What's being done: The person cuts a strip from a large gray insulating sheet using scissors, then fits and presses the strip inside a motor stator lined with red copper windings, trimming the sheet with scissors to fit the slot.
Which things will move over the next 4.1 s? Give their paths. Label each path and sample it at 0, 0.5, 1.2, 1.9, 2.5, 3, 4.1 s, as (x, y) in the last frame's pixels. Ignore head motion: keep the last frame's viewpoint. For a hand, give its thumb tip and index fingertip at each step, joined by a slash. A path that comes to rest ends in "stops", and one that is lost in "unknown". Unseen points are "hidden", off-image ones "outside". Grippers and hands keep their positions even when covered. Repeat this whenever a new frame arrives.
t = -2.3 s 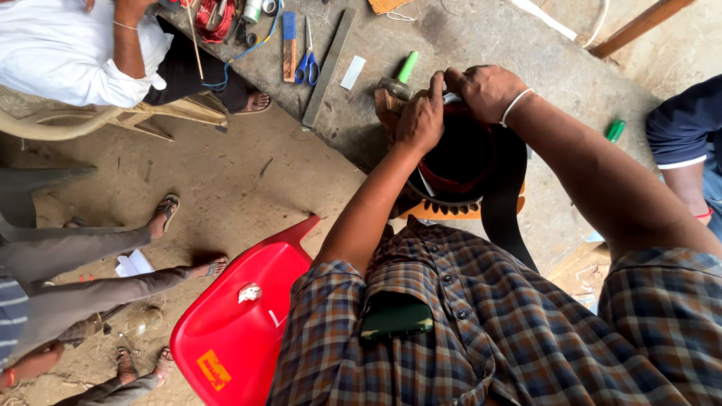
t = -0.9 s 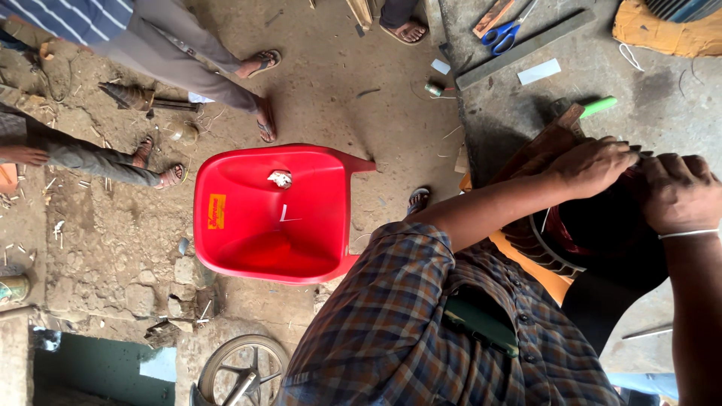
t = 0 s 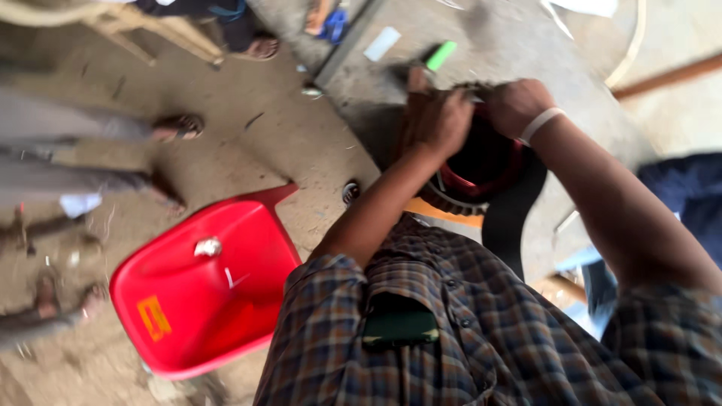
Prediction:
large gray insulating sheet: (513, 197) (499, 219) (492, 213) (491, 207) (486, 212) (499, 221) (483, 210)
white insulating paper strip: (438, 182) (438, 182) (438, 182) (438, 182) (438, 182) (480, 103) (473, 105)
left hand: (469, 98)/(470, 93) (451, 122)/(461, 112) (467, 107)/(474, 98) (461, 111)/(473, 97) (442, 117)/(468, 105) (436, 142)/(434, 141) (423, 155)/(416, 155)
right hand: (493, 104)/(482, 94) (474, 114)/(475, 112) (478, 119)/(471, 105) (472, 115)/(466, 100) (484, 123)/(480, 91) (423, 162)/(430, 166) (436, 170)/(432, 174)

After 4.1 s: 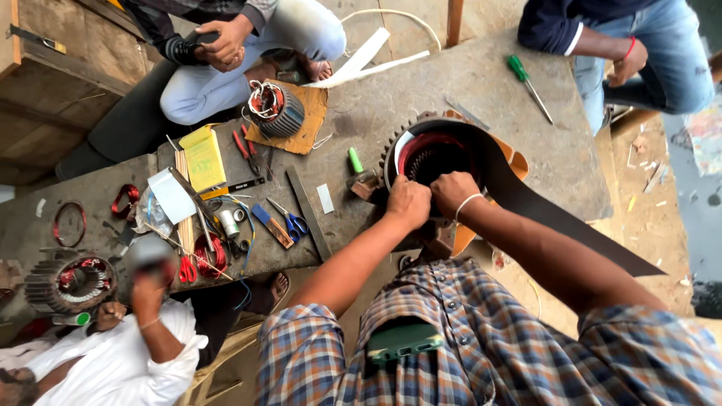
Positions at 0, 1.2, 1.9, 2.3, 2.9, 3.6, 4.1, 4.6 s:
large gray insulating sheet: (496, 169) (502, 163) (506, 174) (504, 178) (488, 177) (494, 183) (491, 187) (505, 178)
white insulating paper strip: (402, 147) (389, 154) (379, 166) (383, 170) (405, 185) (433, 205) (438, 212) (392, 148)
left hand: (423, 199)/(421, 205) (420, 180)/(421, 182) (414, 164)/(417, 166) (423, 166)/(420, 168) (422, 171)/(418, 171) (422, 173)/(419, 169) (416, 170)/(410, 166) (430, 208)/(431, 209)
right hand: (442, 194)/(443, 198) (426, 199)/(423, 192) (409, 188)/(415, 183) (415, 192)/(416, 187) (414, 178)/(421, 185) (414, 192)/(419, 191) (404, 189)/(412, 188) (452, 213)/(458, 216)

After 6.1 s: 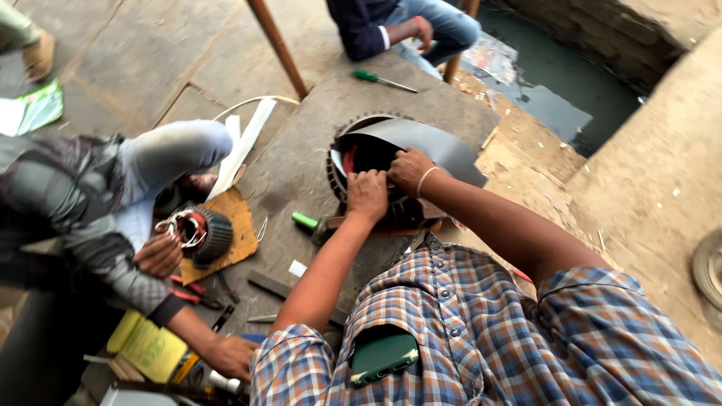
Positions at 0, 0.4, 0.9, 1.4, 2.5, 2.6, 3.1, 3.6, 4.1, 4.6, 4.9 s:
white insulating paper strip: (337, 161) (340, 163) (338, 163) (337, 160) (333, 159) (332, 161) (358, 182) (362, 90) (450, 126) (423, 120) (423, 120)
left hand: (381, 182)/(383, 179) (385, 184)/(386, 184) (378, 188)/(381, 188) (368, 184)/(368, 186) (360, 180)/(360, 181) (361, 180)/(361, 181) (337, 167)/(347, 131) (351, 188)/(330, 146) (397, 208)/(387, 194) (395, 184)/(393, 171) (335, 240)/(327, 239)
right hand: (396, 181)/(401, 181) (399, 186)/(407, 186) (400, 190)/(398, 185) (387, 196)/(381, 193) (380, 196)/(376, 193) (383, 195)/(379, 193) (380, 195)/(379, 194) (426, 93)/(416, 92) (451, 119)/(455, 115) (435, 128)/(435, 120) (467, 132)/(464, 123)

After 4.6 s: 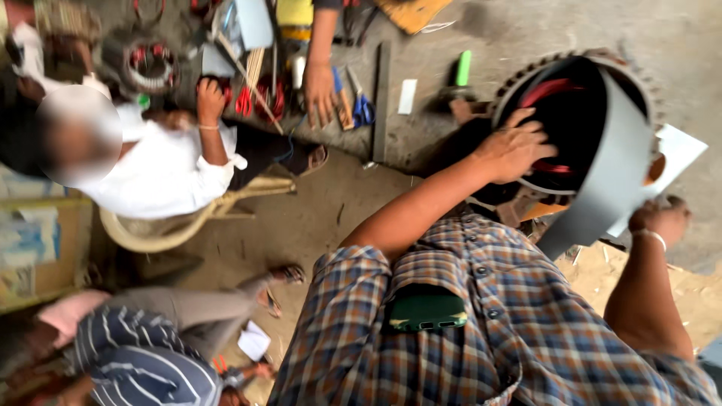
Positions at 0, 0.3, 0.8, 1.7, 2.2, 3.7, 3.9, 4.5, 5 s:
large gray insulating sheet: (618, 147) (614, 164) (614, 164) (614, 164) (613, 169) (613, 177) (612, 178) (608, 186) (602, 189)
blue-handled scissors: (360, 101) (360, 101) (362, 104) (501, 213) (559, 214) (531, 193) (528, 193) (518, 192) (511, 190)
left hand: (534, 160)/(552, 152) (438, 117)/(435, 108) (373, 96)/(350, 85) (506, 214)/(515, 206) (507, 155)/(535, 147) (509, 134)/(515, 136) (507, 136)/(515, 137) (503, 140)/(515, 142) (503, 131)/(513, 132)
right hand: (653, 188)/(670, 184) (658, 233)/(675, 226) (584, 321)/(606, 328) (489, 241)/(507, 220) (554, 257)/(587, 233) (527, 230)/(550, 217) (518, 235)/(542, 220) (504, 230)/(526, 220) (496, 224)/(518, 219)

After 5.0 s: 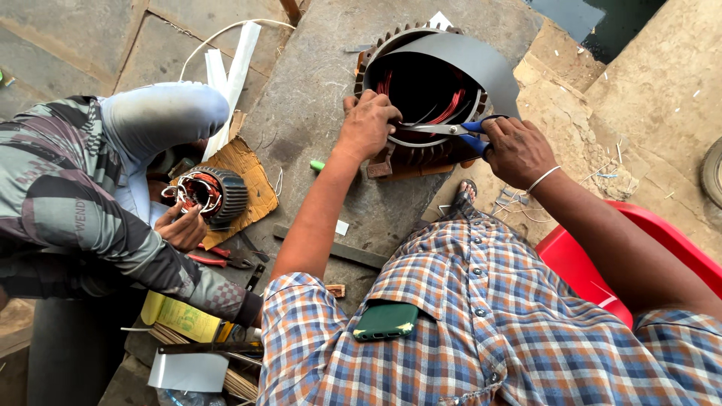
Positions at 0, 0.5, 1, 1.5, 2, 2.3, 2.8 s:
large gray insulating sheet: (474, 59) (477, 58) (474, 55) (481, 56) (488, 60) (500, 64) (512, 76)
blue-handled scissors: (457, 130) (458, 129) (455, 130) (456, 132) (460, 137) (467, 142) (483, 161)
left hand: (396, 131)/(400, 122) (394, 127)/(397, 122) (390, 122)/(394, 119) (389, 117)/(394, 114) (391, 117)/(395, 116) (393, 116)/(402, 116) (410, 135)/(420, 135)
right hand: (487, 149)/(486, 129) (488, 149)/(484, 130) (484, 153)/(483, 133) (483, 152)/(483, 132) (483, 159)/(486, 139) (489, 162)/(494, 145) (510, 184)/(512, 167)

